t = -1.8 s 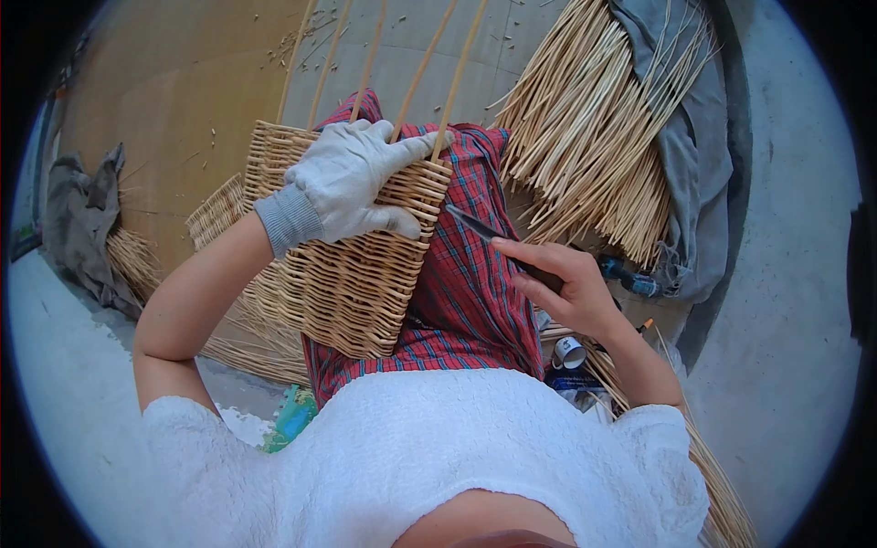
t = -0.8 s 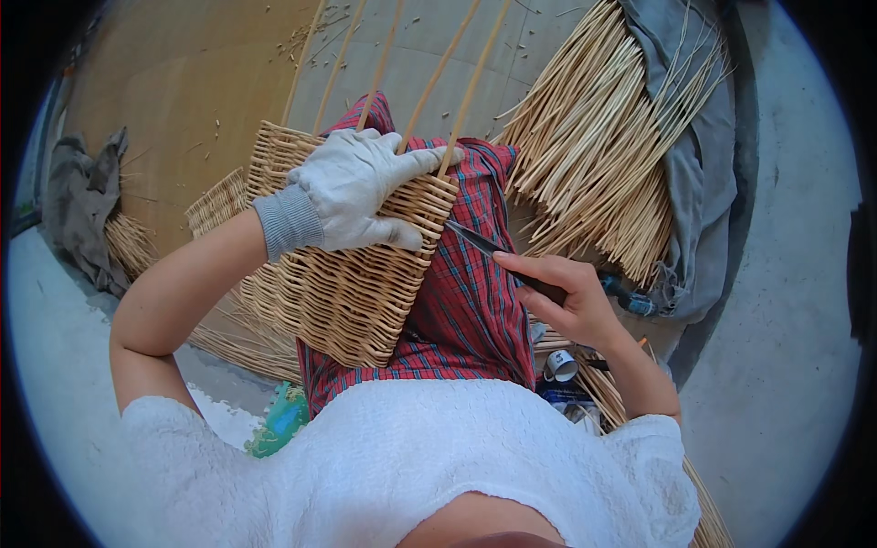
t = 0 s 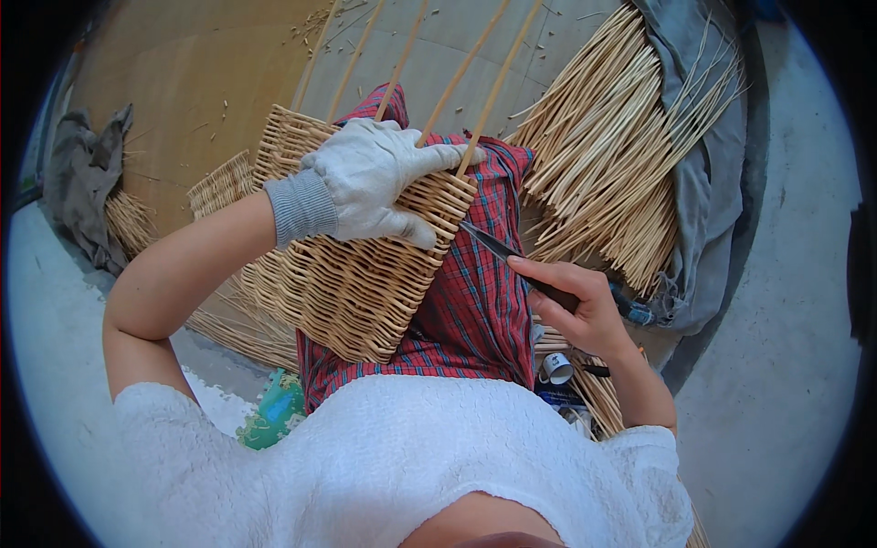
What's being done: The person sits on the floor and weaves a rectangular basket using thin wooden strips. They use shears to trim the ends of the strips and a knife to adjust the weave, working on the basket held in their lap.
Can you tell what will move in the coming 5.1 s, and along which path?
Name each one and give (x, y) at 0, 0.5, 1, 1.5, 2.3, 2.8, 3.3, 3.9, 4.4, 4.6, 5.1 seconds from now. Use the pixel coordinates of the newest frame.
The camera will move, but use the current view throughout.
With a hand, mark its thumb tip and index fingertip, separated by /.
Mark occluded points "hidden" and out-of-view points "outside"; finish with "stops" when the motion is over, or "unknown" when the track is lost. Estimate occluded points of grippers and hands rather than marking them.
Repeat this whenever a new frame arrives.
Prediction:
large woven wicker basket base: (358, 237) (354, 229) (351, 221) (350, 230) (350, 248) (355, 244) (369, 249) (363, 255) (357, 259) (351, 253) (345, 252)
wooden-handled weaving knife: (521, 266) (515, 254) (513, 255) (507, 246) (524, 215) (529, 245) (505, 243) (529, 254) (540, 267) (531, 267) (518, 260)
long wicker rod: hidden hidden hidden hidden hidden hidden hidden (699, 245) (662, 334) (657, 364) (649, 372)
left hand: (426, 248)/(467, 147) (433, 257)/(476, 144) (429, 256)/(482, 150) (430, 251)/(477, 143) (440, 229)/(445, 147) (447, 228)/(456, 153) (426, 232)/(429, 143) (440, 233)/(446, 145) (442, 204)/(415, 113) (441, 180)/(379, 82) (444, 173)/(376, 75)
right hand: (535, 303)/(515, 262) (548, 287)/(511, 254) (529, 287)/(499, 246) (520, 271)/(485, 235) (565, 203)/(525, 194) (477, 294)/(480, 291) (546, 258)/(560, 251) (641, 286)/(648, 262) (584, 275)/(602, 278) (572, 282)/(591, 290) (531, 273)/(550, 281)

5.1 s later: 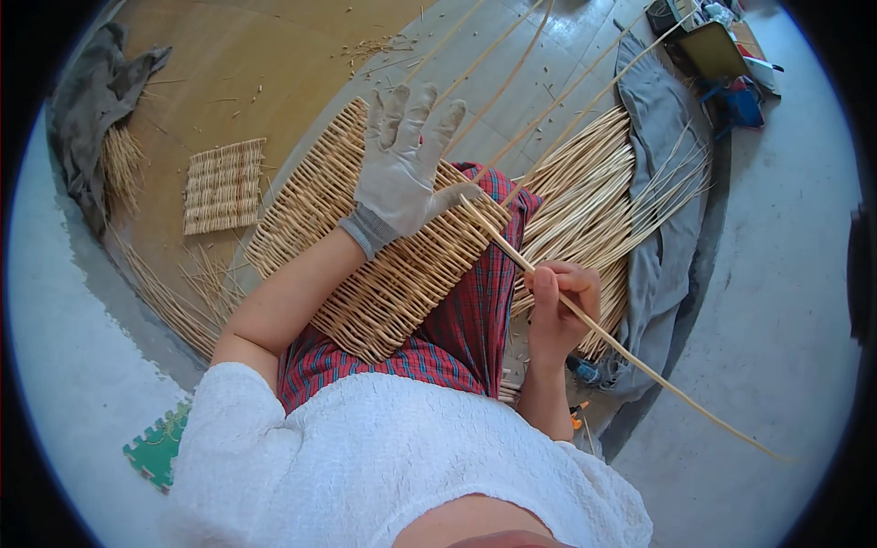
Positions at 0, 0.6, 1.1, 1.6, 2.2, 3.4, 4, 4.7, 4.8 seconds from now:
wooden-handled weaving knife: (522, 267) (522, 266) (506, 253) (519, 267) (534, 284) (509, 263) (516, 247) (538, 261) (536, 259)
long wicker rod: (625, 352) (614, 350) (574, 312) (573, 320) (625, 367) (633, 308) (653, 239) (608, 296) (611, 294)
left hand: (478, 192)/(459, 103) (475, 196)/(475, 121) (477, 205)/(488, 139) (474, 203)/(483, 145) (447, 180)/(462, 172) (465, 257)/(489, 183) (467, 250)/(486, 202) (466, 258)/(475, 226) (465, 257)/(474, 225)
right hand: (536, 272)/(549, 281) (533, 251)/(548, 264) (505, 220)/(524, 230) (471, 204)/(491, 209) (569, 295)/(578, 300) (516, 257)/(491, 240) (517, 239)/(495, 229) (537, 272)/(532, 258) (539, 289)/(529, 274)

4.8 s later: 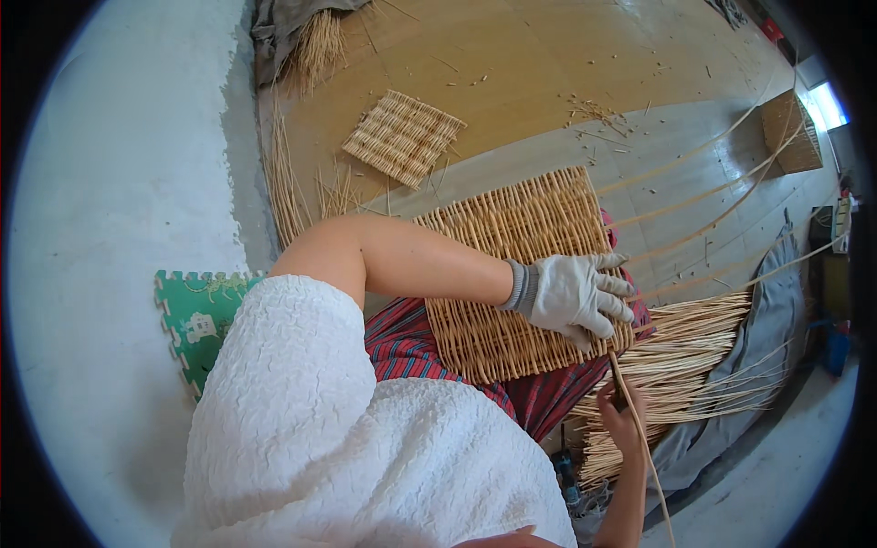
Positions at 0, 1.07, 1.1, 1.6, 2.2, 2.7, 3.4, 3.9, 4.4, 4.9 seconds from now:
large woven wicker basket base: (523, 274) (530, 277) (532, 277) (545, 291) (541, 287) (535, 281) (539, 278) (540, 281) (535, 297) (541, 302)
wooden-handled weaving knife: (617, 386) (583, 410) (590, 410) (577, 398) (580, 395) (584, 394) (596, 406) (588, 393) (570, 411) (570, 406)
long wicker rod: (647, 451) (637, 458) (637, 472) (644, 500) (641, 502) (648, 476) (636, 463) (643, 503) (640, 478) (641, 472)
left hand: (580, 353)/(604, 334) (586, 349)/(639, 314) (588, 349)/(642, 312) (581, 337)/(630, 298) (579, 338)/(632, 290) (585, 342)/(637, 296) (598, 339)/(640, 299) (579, 340)/(632, 284) (553, 345)/(628, 293) (557, 345)/(636, 301)
right hand: (602, 410)/(604, 394) (572, 406)/(563, 397) (572, 405)/(564, 399) (566, 391)/(554, 387) (569, 391)/(556, 388) (577, 391)/(563, 390) (586, 401)/(571, 399) (574, 391)/(560, 389) (548, 440)/(572, 407) (554, 429)/(570, 400)

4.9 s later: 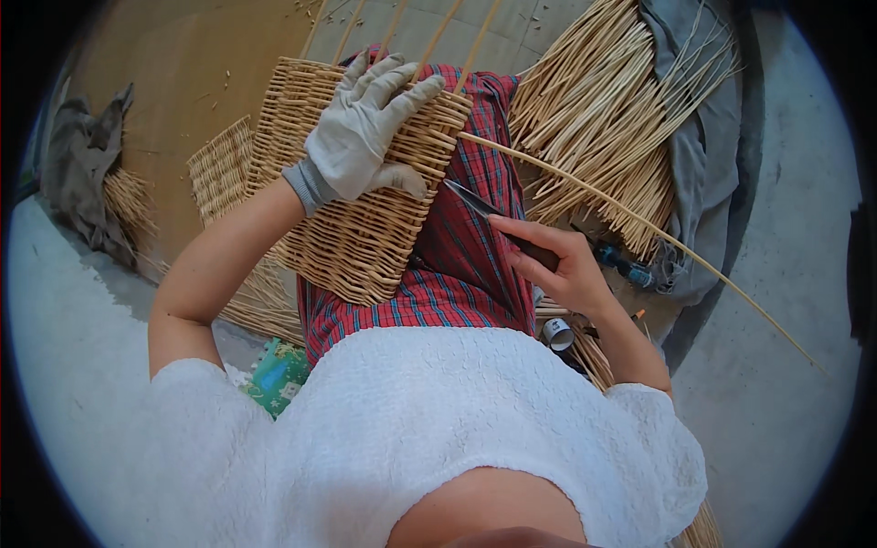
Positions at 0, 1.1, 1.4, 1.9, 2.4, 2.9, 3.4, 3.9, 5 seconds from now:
wooden-handled weaving knife: (504, 226) (498, 205) (500, 210) (492, 207) (485, 204) (500, 199) (516, 206) (520, 211) (534, 250)
long wicker rod: (651, 225) (640, 222) (647, 226) (653, 223) (658, 220) (693, 236) (660, 216) (641, 198) (661, 208)
long wicker rod: hidden hidden hidden hidden hidden (661, 198) (659, 279) (657, 236) (645, 233)
left hand: (425, 190)/(441, 78) (422, 207)/(452, 95) (418, 186)/(439, 81) unknown
right hand: (514, 260)/(496, 222) (508, 226)/(480, 195) (513, 205)/(467, 189) (541, 201)/(551, 198) (550, 195)/(552, 195) (584, 250)/(585, 236) (565, 224)/(578, 226) (577, 192)/(539, 197) (548, 274)/(545, 240)

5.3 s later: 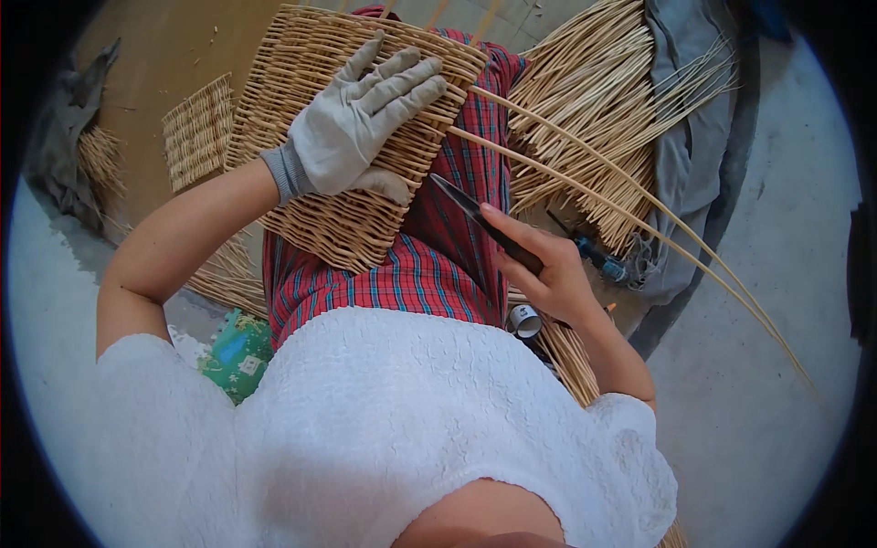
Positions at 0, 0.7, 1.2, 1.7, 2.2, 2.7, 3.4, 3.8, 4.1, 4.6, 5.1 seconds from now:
large woven wicker basket base: (351, 136) (348, 128) (349, 125) (366, 83) (378, 76) (363, 80) (367, 83) (362, 82) (365, 97) stops
wooden-handled weaving knife: (491, 225) (483, 209) (472, 198) (459, 149) (474, 152) (492, 157) (521, 161) (513, 145) (524, 143) (502, 211) (505, 197)
long wicker rod: (654, 200) (630, 195) (636, 206) (679, 176) (676, 162) (678, 160) (688, 152) (684, 147) (686, 148) (689, 137) (674, 140)
long wicker rod: (647, 226) (626, 224) (622, 225) (674, 201) (666, 183) (670, 183) (668, 168) (668, 167) (662, 162) (672, 156) (657, 158)
long wicker rod: hidden hidden hidden hidden hidden (609, 167) (653, 235) (662, 216) (652, 230) (660, 203) (652, 213)
left hand: (402, 205)/(440, 79) (394, 207)/(445, 92) (396, 204)/(441, 91) (390, 147)/(408, 58) (388, 148)/(397, 61) (395, 153)/(403, 64) (413, 159)/(423, 50) (409, 162)/(431, 57) (413, 163)/(434, 54) (406, 179)/(441, 55) (398, 185)/(443, 63)
right hand: (500, 262)/(486, 213) (505, 239)/(474, 205) (484, 222)/(454, 193) (505, 156)/(476, 152) (509, 179)/(507, 187) (570, 203)/(564, 203) (564, 179)/(568, 174) (507, 145)/(484, 132) (543, 155)/(545, 130) (518, 254)/(501, 193) (525, 237)/(493, 194)

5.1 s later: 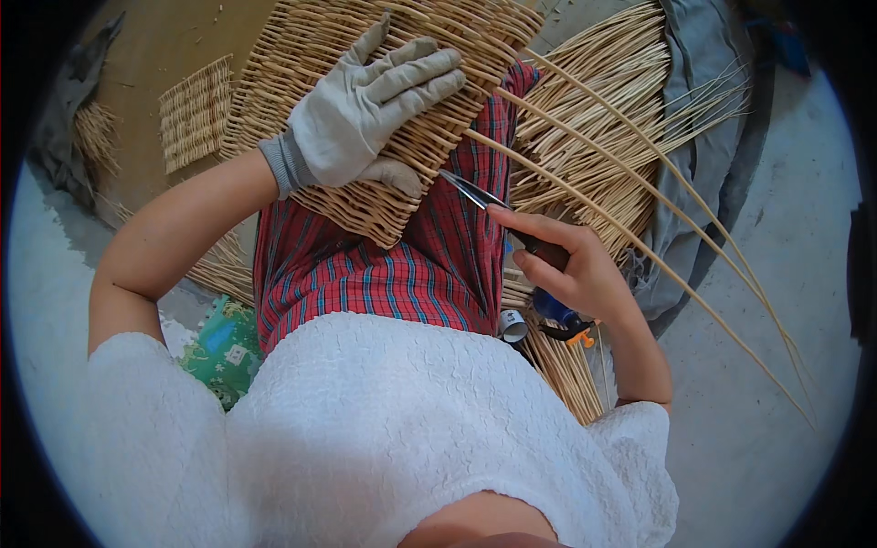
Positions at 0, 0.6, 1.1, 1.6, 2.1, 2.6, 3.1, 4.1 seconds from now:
large woven wicker basket base: (373, 103) (384, 99) (386, 92) (416, 69) (396, 68) (404, 63) (418, 64) (399, 60)
wooden-handled weaving knife: (508, 221) (490, 209) (494, 215) (511, 183) (469, 165) (485, 168) (491, 165) (473, 163)
long wicker rod: (689, 188) (680, 192) (688, 194) (632, 64) (639, 80) (694, 131) (686, 122) (673, 110)
long wicker rod: (669, 203) (662, 219) (667, 210) (629, 99) (642, 116) (693, 158) (685, 151) (675, 142)
long wicker rod: (655, 258) (635, 274) (642, 253) (652, 175) (659, 192) (696, 223) (679, 205) (676, 209)
long wicker rod: hidden hidden hidden hidden hidden (626, 164) (600, 159) (603, 166)
left hand: (400, 198)/(460, 74) (401, 204)/(461, 84) (405, 179)/(465, 80) (371, 228)/(431, 122) (365, 218)/(425, 128) (373, 219)/(430, 127) (380, 216)/(433, 116) (369, 220)/(423, 121)
right hand: (525, 262)/(496, 216) (504, 241)/(477, 207) (499, 215)/(456, 185) (587, 187)/(486, 152) (489, 199)/(506, 193) (533, 197)/(534, 193) (499, 194)/(496, 194) (504, 194)/(504, 198)

